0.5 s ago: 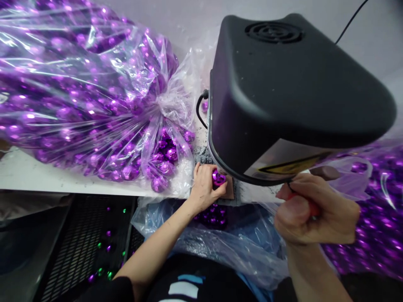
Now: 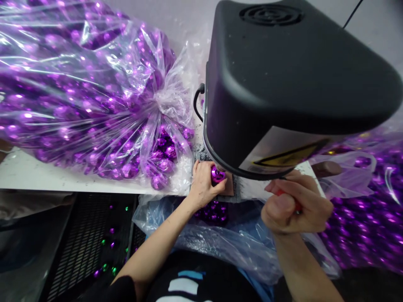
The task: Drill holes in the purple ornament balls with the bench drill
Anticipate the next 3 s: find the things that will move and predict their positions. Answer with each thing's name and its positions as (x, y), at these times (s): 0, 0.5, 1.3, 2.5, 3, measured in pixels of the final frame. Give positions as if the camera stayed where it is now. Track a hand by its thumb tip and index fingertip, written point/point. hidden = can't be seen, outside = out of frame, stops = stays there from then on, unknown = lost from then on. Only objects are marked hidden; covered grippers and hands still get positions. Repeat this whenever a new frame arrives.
purple ornament ball: (217, 174) (218, 175) (212, 225) hidden hidden
left hand: (224, 179)/(221, 170) (223, 179)/(219, 170) (220, 233)/(218, 205) (201, 197)/(202, 176) (210, 190)/(204, 172)

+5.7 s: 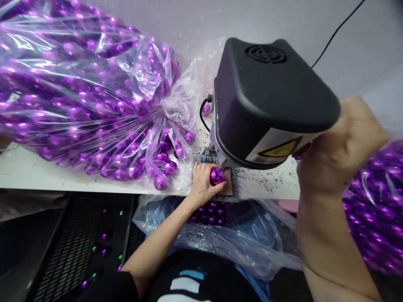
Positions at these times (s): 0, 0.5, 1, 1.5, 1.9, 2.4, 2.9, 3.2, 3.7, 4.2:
red-handled drill feed lever: hidden hidden hidden hidden hidden (330, 111) (331, 107) (330, 111) (337, 117) (314, 177)
purple ornament ball: (217, 175) (203, 195) hidden hidden hidden hidden hidden hidden hidden hidden
purple ornament ball: hidden hidden hidden (174, 151) (185, 181) (210, 180) (219, 176) stops
left hand: (224, 181)/(218, 169) (212, 207)/(205, 186) (181, 176)/(185, 174) (178, 158)/(178, 144) (180, 181)/(189, 168) (217, 187)/(211, 173) (224, 182)/(219, 169) stops
right hand: (343, 105)/(299, 126) (329, 86)/(307, 119) (328, 84)/(303, 118) (328, 84)/(301, 106) (325, 85)/(296, 110) (337, 84)/(298, 110) (339, 84)/(301, 112) (341, 84)/(301, 112) (324, 107)/(301, 119) (292, 166)/(289, 162)

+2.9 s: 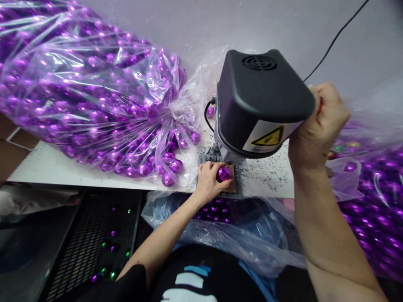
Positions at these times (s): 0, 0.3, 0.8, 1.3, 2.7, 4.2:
red-handled drill feed lever: (320, 104) (319, 107) (326, 113) (309, 167) (275, 178) hidden
left hand: (229, 179)/(224, 166) (227, 177)/(222, 165) (227, 177)/(223, 166) (227, 177)/(224, 166) (228, 178)/(223, 166) (180, 155)/(170, 141)
right hand: (321, 84)/(296, 109) (323, 84)/(297, 110) (312, 104)/(297, 116) (288, 158)/(287, 155) (266, 179)/(261, 175) (302, 87)/(295, 110)

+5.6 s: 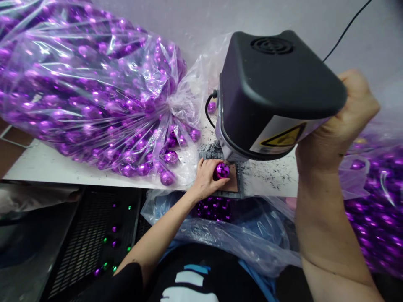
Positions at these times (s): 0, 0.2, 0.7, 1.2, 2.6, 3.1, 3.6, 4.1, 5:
red-handled drill feed lever: hidden hidden (321, 171) (298, 183) hidden hidden hidden hidden (343, 100)
purple ornament ball: (222, 170) (223, 171) (224, 171) (223, 173) (224, 172) (226, 205) hidden hidden hidden
purple ornament ball: hidden hidden hidden hidden hidden hidden (179, 160) (188, 170) (218, 170)
left hand: (228, 179)/(224, 164) (229, 178)/(226, 165) (227, 178)/(225, 164) (228, 177)/(226, 165) (229, 178)/(226, 164) (230, 218)/(234, 197) (183, 164)/(181, 159) (180, 157)/(195, 163) (222, 177)/(219, 162)
right hand: (321, 77)/(312, 103) (327, 79)/(313, 103) (304, 161)/(293, 158) (281, 176)/(280, 175) unknown

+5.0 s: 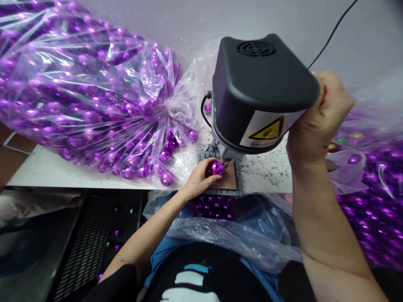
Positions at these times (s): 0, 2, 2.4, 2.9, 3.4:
red-handled drill feed lever: (324, 95) hidden (285, 178) (280, 179) (295, 136)
left hand: (220, 175)/(217, 160) (227, 175)/(225, 166) (227, 176)/(226, 168) (227, 175)/(224, 163) (228, 175)/(222, 163)

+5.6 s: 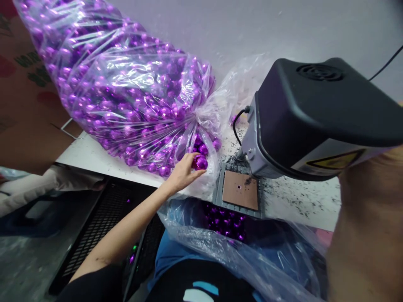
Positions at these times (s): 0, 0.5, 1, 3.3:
purple ornament ball: (201, 164) (208, 187) (232, 189) (244, 184)
left hand: (202, 170)/(202, 154) (206, 187)/(217, 177) (237, 198)/(231, 180) (253, 192)/(250, 179)

